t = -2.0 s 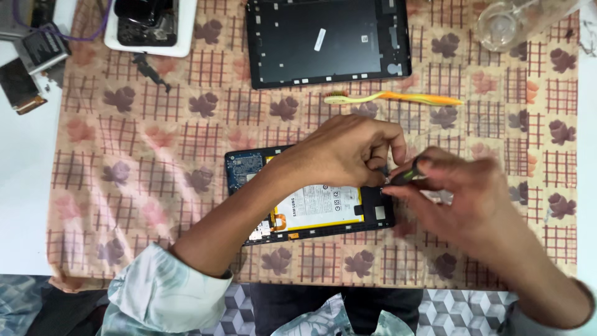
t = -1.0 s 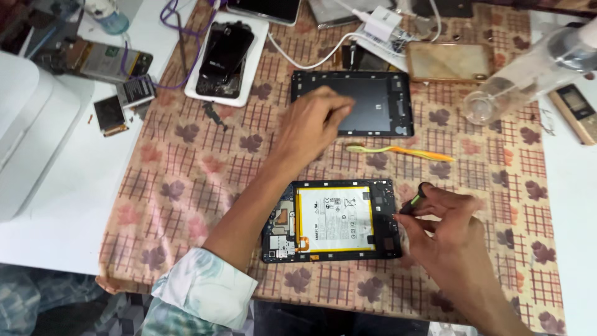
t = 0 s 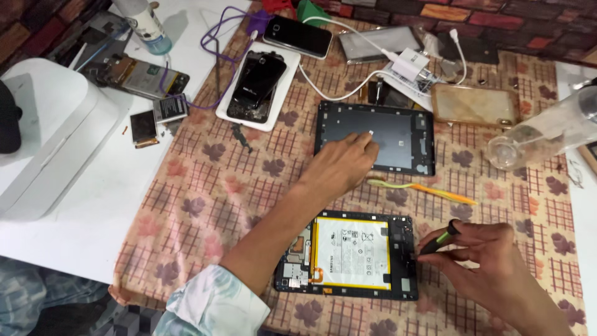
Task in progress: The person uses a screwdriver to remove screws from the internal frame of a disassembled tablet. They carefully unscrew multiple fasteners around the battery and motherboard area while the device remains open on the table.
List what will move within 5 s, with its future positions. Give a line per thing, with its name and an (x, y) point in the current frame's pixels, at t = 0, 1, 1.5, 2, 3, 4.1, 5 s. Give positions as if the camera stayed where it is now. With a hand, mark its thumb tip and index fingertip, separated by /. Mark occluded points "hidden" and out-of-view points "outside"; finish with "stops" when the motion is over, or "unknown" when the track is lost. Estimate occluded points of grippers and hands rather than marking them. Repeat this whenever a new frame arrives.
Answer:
black and green precision screwdriver: (437, 242) (454, 212) (455, 213) (456, 213) (441, 205) (440, 198) (447, 197)
left hand: (365, 163)/(364, 144) (375, 148)/(387, 153) (408, 183)/(416, 184) (413, 190)/(415, 185) (408, 192)/(410, 190) (413, 195)/(413, 192) (404, 195)/(408, 193)
right hand: (431, 258)/(463, 232) (441, 222)/(483, 199) (439, 223)/(482, 201) (440, 221)/(482, 203) (425, 220)/(454, 190) (423, 215)/(459, 177) (433, 213)/(465, 169)

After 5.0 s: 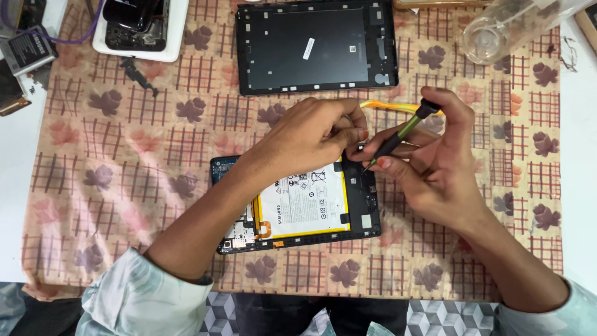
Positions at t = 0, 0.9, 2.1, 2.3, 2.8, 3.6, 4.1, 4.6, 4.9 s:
black and green precision screwdriver: (400, 136) (419, 139) (427, 147) (427, 147) (426, 148) (419, 153) (394, 172) (397, 166) (397, 171)
right hand: (385, 158)/(422, 94) (406, 160)/(442, 98) (410, 163)/(454, 113) (410, 166)/(451, 115) (408, 164)/(450, 121) (404, 167)/(433, 126) (386, 184)/(403, 147) (394, 189)/(421, 158) (388, 189)/(416, 167)

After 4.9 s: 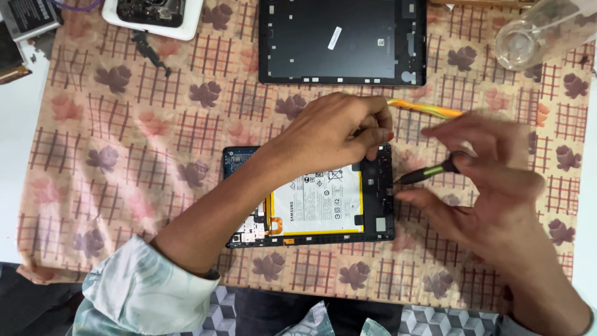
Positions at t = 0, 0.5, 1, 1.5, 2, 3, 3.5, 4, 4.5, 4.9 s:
black and green precision screwdriver: (428, 173) (435, 160) (424, 170) (430, 163) (432, 154) (433, 170) (432, 161) (434, 158) (441, 153) (432, 159)
left hand: (387, 134)/(383, 134) (386, 133)/(384, 133) (389, 133)/(383, 133) (381, 133)/(383, 133) (385, 135)/(382, 135) (394, 127)/(406, 117) (392, 139)/(402, 122) (393, 132)/(391, 114) (396, 132)/(382, 110) (394, 128)/(381, 110)
right hand: (414, 190)/(454, 171) (416, 171)/(472, 137) (397, 176)/(460, 135) (413, 181)/(482, 146) (408, 167)/(472, 122) (425, 184)/(475, 139) (425, 169)/(480, 140) (424, 170)/(475, 142) (423, 170)/(486, 133) (416, 170)/(452, 151)

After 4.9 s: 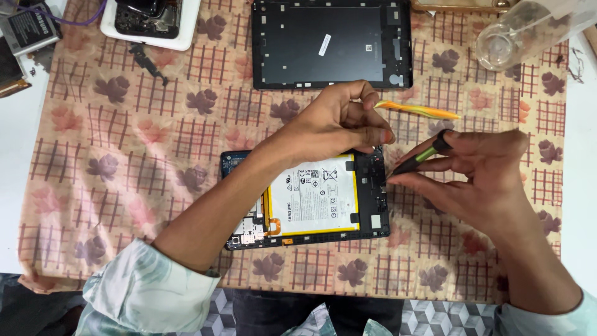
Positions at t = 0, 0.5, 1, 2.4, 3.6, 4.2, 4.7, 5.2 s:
black and green precision screwdriver: (420, 159) (420, 162) (419, 162) (422, 155) (407, 165) (476, 122) (483, 143) (480, 145)
left hand: (383, 132)/(370, 115) (382, 134)/(368, 120) (380, 136)/(367, 123) (382, 139)/(369, 127) (382, 138)/(367, 125) (382, 144)/(368, 121) stops
right hand: (405, 170)/(437, 150) (408, 173)/(460, 140) (413, 171)/(459, 128) (417, 163)/(456, 134) (396, 176)/(404, 176) (451, 123)/(533, 91) (474, 138)/(518, 130) (470, 142)/(522, 134)

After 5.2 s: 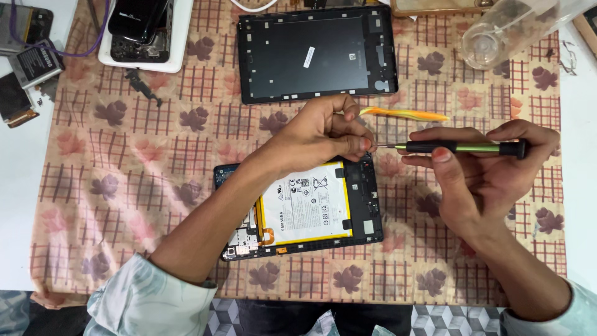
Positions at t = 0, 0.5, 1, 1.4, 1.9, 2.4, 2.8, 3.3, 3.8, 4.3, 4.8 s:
black and green precision screwdriver: (453, 147) (448, 156) (456, 150) (424, 169) (418, 168) (415, 171) (414, 177) (418, 183) (424, 177) (420, 174) (418, 174)
left hand: (364, 140)/(350, 125) (365, 147)/(347, 124) (360, 132)/(364, 118) (359, 132)/(363, 119) (358, 132)/(362, 120) stops
right hand: (444, 145)/(492, 134) (415, 157)/(480, 143) (424, 149)/(478, 131) (402, 174)/(453, 139) (395, 171)/(441, 139) (394, 176)/(438, 146) (391, 181)/(439, 155) (396, 184)/(441, 167) (397, 176)/(446, 156) (396, 175)/(441, 150) (392, 174)/(436, 151)

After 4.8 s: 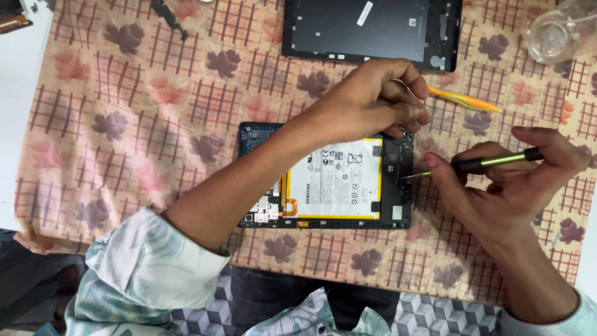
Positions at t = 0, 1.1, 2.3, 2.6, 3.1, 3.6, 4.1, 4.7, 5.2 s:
black and green precision screwdriver: (478, 164) (446, 174) (449, 154) (448, 156) (448, 146) (445, 158) (443, 154) (451, 160) (445, 152)
left hand: (413, 106)/(419, 97) (416, 109)/(420, 100) (401, 170)/(433, 145) (402, 167)/(428, 145) (403, 169)/(429, 137) (400, 165)/(423, 138) (404, 168)/(429, 143) (395, 147)/(434, 122) (406, 161)/(430, 124)
right hand: (441, 160)/(514, 143) (431, 183)/(483, 142) (422, 173)/(487, 125) (427, 175)/(450, 148) (429, 169)/(483, 129) (432, 172)/(492, 147) (421, 171)/(448, 153) (446, 165)/(509, 137) (442, 163)/(468, 139)

